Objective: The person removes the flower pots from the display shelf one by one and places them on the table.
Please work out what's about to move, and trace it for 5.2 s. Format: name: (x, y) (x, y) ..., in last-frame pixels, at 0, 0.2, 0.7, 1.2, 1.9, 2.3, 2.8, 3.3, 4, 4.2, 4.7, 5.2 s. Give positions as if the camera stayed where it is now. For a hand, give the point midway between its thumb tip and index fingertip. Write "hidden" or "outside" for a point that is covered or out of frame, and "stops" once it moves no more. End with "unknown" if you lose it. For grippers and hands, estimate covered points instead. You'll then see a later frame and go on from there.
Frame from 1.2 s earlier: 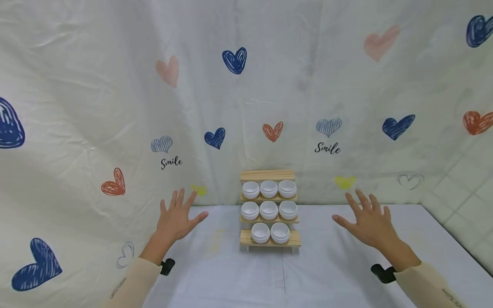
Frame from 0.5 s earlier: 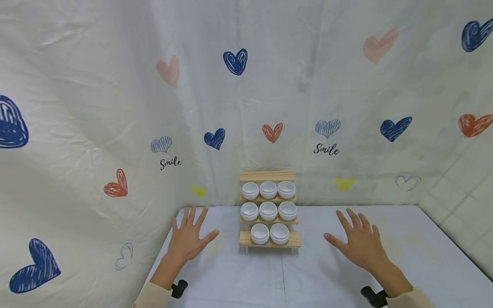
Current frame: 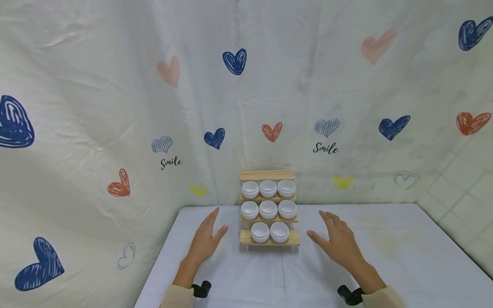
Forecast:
small white ceramic flower pot: (280, 232) (280, 232) (280, 232) (280, 232) (280, 232) (280, 232) (280, 232) (281, 233) (285, 232) (289, 231) (305, 228) (314, 226)
left hand: (229, 218) (232, 220) (241, 225) (249, 232) stops
right hand: (321, 223) (316, 221) (307, 215) (301, 219) (288, 232) (286, 232) (286, 233) (287, 232) (290, 233) (293, 232) (310, 228) (320, 227)

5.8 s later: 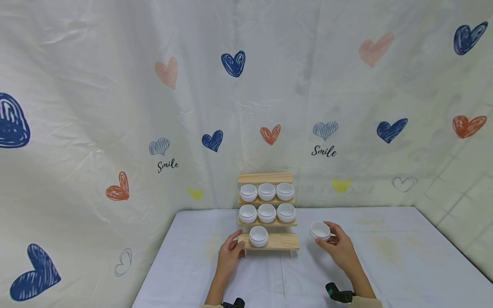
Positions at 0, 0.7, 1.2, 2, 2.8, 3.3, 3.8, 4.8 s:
small white ceramic flower pot: (320, 231) (322, 231) (320, 231) (318, 223) (313, 217) (311, 218) stops
right hand: (326, 231) (329, 231) (327, 230) (325, 222) (321, 218) stops

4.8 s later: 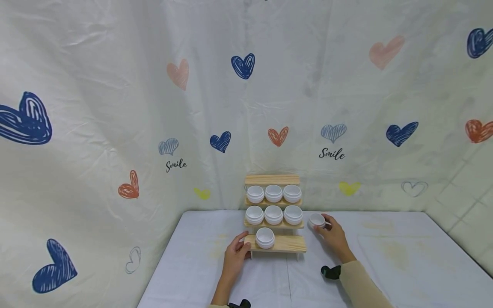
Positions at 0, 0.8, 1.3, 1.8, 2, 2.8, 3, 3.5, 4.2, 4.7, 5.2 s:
right hand: (326, 222) (326, 221) (327, 221) (329, 221) (331, 222) (326, 224) (319, 227) (297, 234) (280, 236) (274, 237) (272, 236)

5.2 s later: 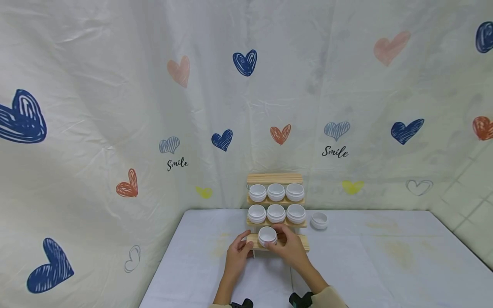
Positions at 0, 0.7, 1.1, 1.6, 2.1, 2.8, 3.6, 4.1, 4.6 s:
small white ceramic flower pot: (267, 237) (268, 237) (269, 237) (270, 237) (272, 236) (278, 232) (290, 226) (299, 223) (307, 222)
right hand: (274, 236) (274, 237) (275, 238) (276, 237) (278, 237) (283, 232) (297, 226) (305, 223) (314, 221)

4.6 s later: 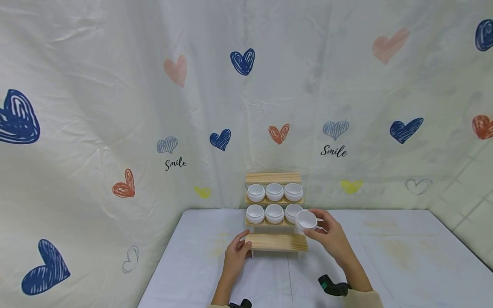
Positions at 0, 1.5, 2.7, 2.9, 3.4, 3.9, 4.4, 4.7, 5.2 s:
small white ceramic flower pot: (306, 222) (318, 223) (330, 225) (331, 226) (335, 226) (340, 225) (341, 224) stops
right hand: (312, 221) (325, 222) (336, 224) (338, 225) (342, 225) (347, 226) (347, 224) stops

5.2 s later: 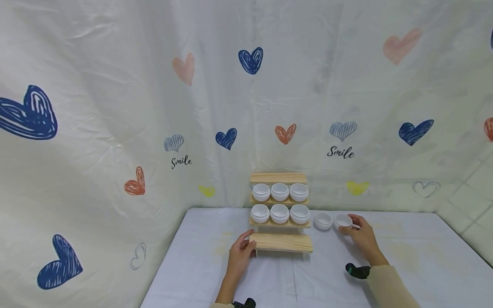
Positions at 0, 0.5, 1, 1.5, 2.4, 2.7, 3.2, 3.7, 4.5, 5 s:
right hand: (351, 222) (351, 222) (350, 222) (351, 222) (351, 222) (352, 222) (355, 222) (362, 223) (339, 212) (319, 212)

